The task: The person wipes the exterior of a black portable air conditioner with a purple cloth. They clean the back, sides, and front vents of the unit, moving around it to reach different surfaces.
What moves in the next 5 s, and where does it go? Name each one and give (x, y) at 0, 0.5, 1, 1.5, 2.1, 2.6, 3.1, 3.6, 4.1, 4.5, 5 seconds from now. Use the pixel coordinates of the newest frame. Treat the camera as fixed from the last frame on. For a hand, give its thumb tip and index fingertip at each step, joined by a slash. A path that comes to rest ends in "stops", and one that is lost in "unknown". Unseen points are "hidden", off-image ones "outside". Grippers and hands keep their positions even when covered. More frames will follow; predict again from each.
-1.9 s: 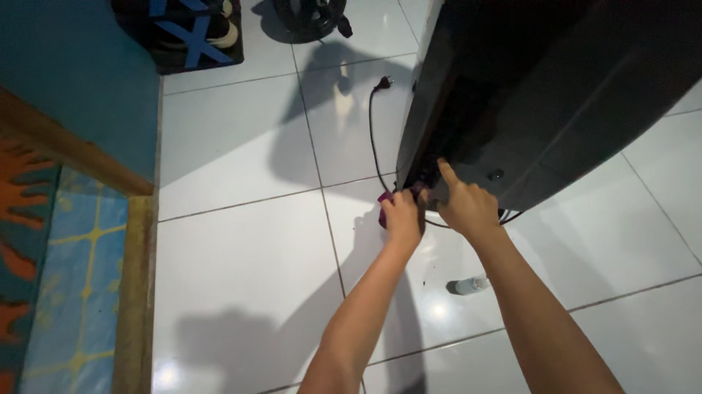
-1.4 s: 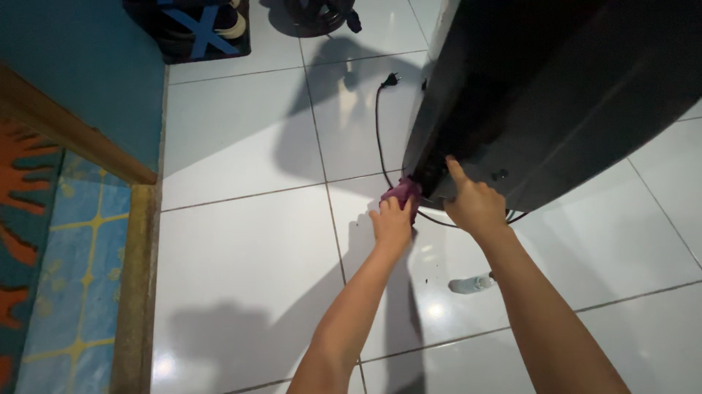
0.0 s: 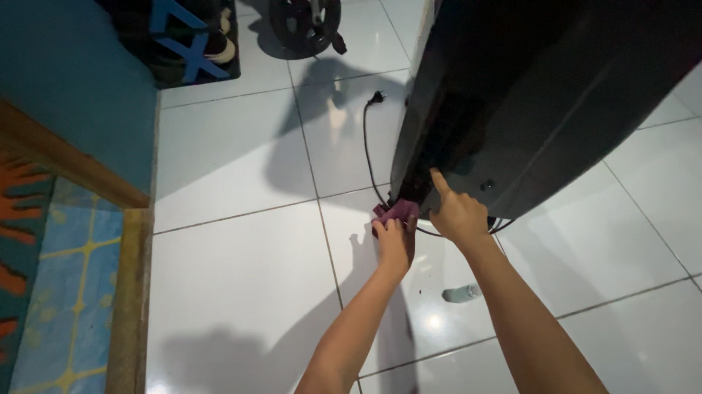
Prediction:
purple cloth: (399, 212) (397, 216) (397, 218) (386, 225) (400, 223) (399, 221) (395, 227) (403, 224) (405, 231) (407, 230) (394, 232)
left hand: (407, 235)/(410, 214) (414, 220)/(413, 205) (417, 227)/(415, 208) (386, 241)/(388, 220) (401, 232)/(403, 205) (400, 234)/(398, 214) (406, 245)/(412, 222) (415, 233)/(409, 210) (401, 249)/(407, 217) (410, 236)/(410, 215) (378, 221)/(372, 218)

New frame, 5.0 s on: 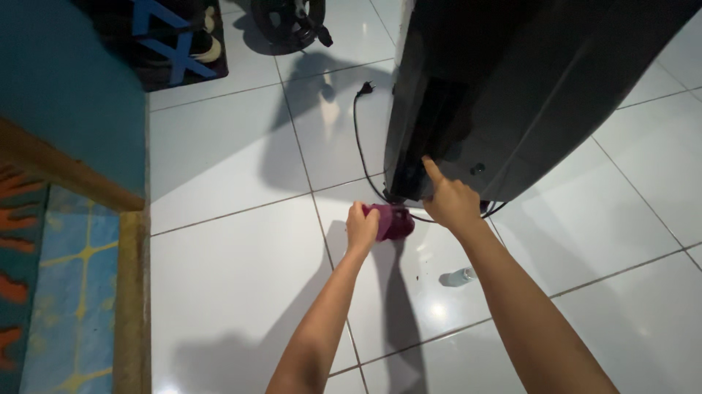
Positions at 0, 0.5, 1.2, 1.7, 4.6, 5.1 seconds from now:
purple cloth: (389, 221) (408, 203) (457, 190) outside (572, 102) outside
left hand: (373, 212)/(367, 209) (402, 200)/(388, 184) (432, 198)/(422, 176) outside unknown
right hand: (430, 201)/(427, 155) (432, 206)/(430, 162) (464, 193)/(465, 187) (538, 44)/outside (520, 112)/(592, 81) outside

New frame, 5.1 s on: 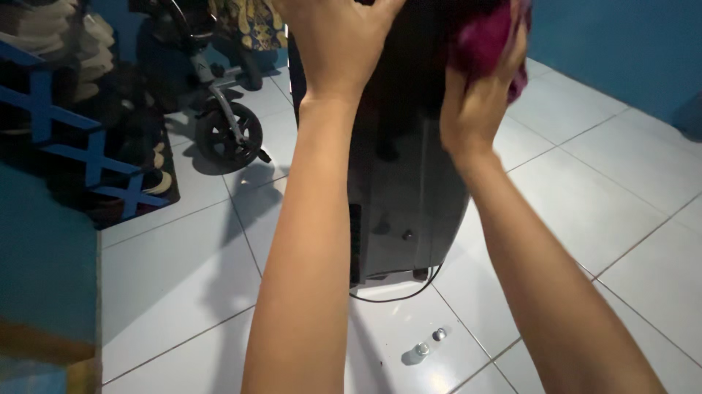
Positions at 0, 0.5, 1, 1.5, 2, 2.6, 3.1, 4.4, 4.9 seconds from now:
purple cloth: (487, 44) outside outside (425, 68) (400, 178) (449, 129) (423, 205) (429, 179) (430, 218)
black portable air conditioner: (400, 120) (400, 120) (400, 120) (400, 120) (400, 120) (400, 120) (400, 120) (400, 120) (361, 135)
right hand: (452, 62)/(497, 22) outside (425, 40)/outside (372, 108)/(377, 66) (365, 207)/(369, 178) (420, 152)/(426, 128) (389, 232)/(410, 194) (419, 195)/(401, 173) (408, 221)/(439, 201)

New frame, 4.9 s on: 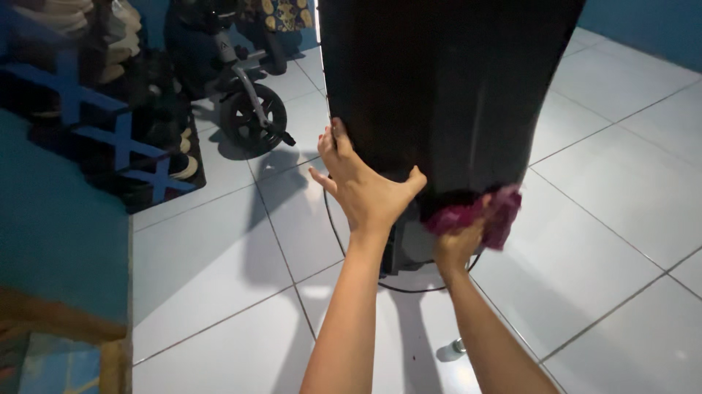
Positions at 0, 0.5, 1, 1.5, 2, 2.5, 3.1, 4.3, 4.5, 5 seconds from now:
purple cloth: (477, 216) (466, 238) (506, 154) (454, 241) (423, 222) (412, 235) (428, 236) (495, 123) (474, 195) (562, 21)
left hand: (414, 171)/(334, 122) (416, 168)/(340, 118) (418, 170)/(340, 126) (419, 168)/(344, 125) (424, 168)/(346, 121) (426, 172)/(347, 129) (437, 149)/(344, 101) (427, 139)/(339, 88) (431, 136)/(339, 83) (423, 142)/(339, 93)
right hand: (452, 217)/(488, 197) (462, 234)/(490, 231) (484, 164)/(520, 138) (444, 230)/(449, 229) (415, 215)/(407, 213) (421, 232)/(416, 216) (438, 233)/(434, 215) (468, 128)/(542, 104) (451, 201)/(498, 181) (583, 15)/(554, 3)

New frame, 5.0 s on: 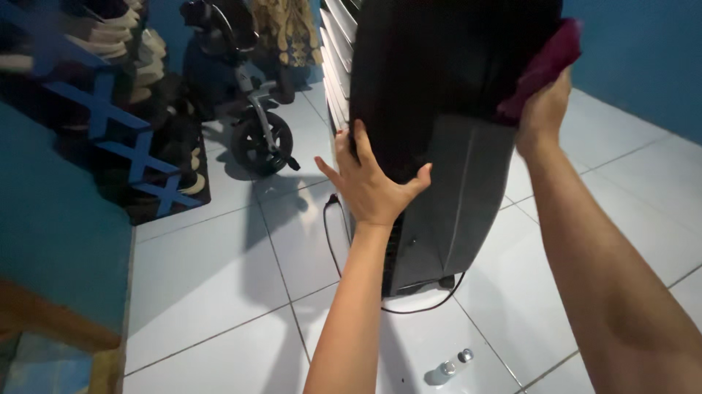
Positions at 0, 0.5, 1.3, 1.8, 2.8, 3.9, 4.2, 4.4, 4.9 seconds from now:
purple cloth: (543, 71) (523, 134) (520, 169) outside (516, 39) (456, 148) (427, 214) (424, 236) (462, 151)
black portable air conditioner: (439, 131) (437, 109) (457, 107) (478, 106) (468, 120) (476, 125) (461, 156) stops
left hand: (425, 164)/(358, 120) (419, 161)/(354, 118) (410, 168)/(335, 120) (412, 154)/(326, 116) (406, 152)/(326, 111) (403, 152)/(324, 106) (404, 149)/(325, 106) (404, 147)/(323, 104) (397, 148)/(316, 108)
right hand: (559, 68)/(537, 57) (523, 117)/(505, 126) (529, 154)/(513, 158) outside (468, 89)/(515, 19) (401, 181)/(413, 138) (412, 242)/(414, 221) (420, 251)/(398, 234) (427, 199)/(441, 154)

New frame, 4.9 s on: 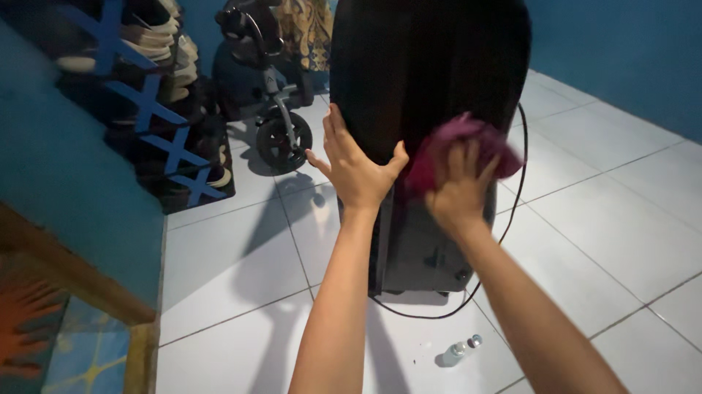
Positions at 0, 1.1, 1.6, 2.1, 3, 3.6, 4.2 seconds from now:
purple cloth: (463, 151) (441, 226) (437, 266) (472, 212) (488, 147) (487, 239) (493, 193)
black portable air conditioner: (428, 126) (428, 126) (428, 126) (428, 126) (446, 153) (463, 148) (459, 143)
right hand: (430, 194)/(443, 153) (423, 252)/(422, 227) (441, 280)/(419, 267) (446, 235)/(451, 199) (466, 176)/(474, 139) (472, 248)/(483, 223) (473, 191)/(519, 170)

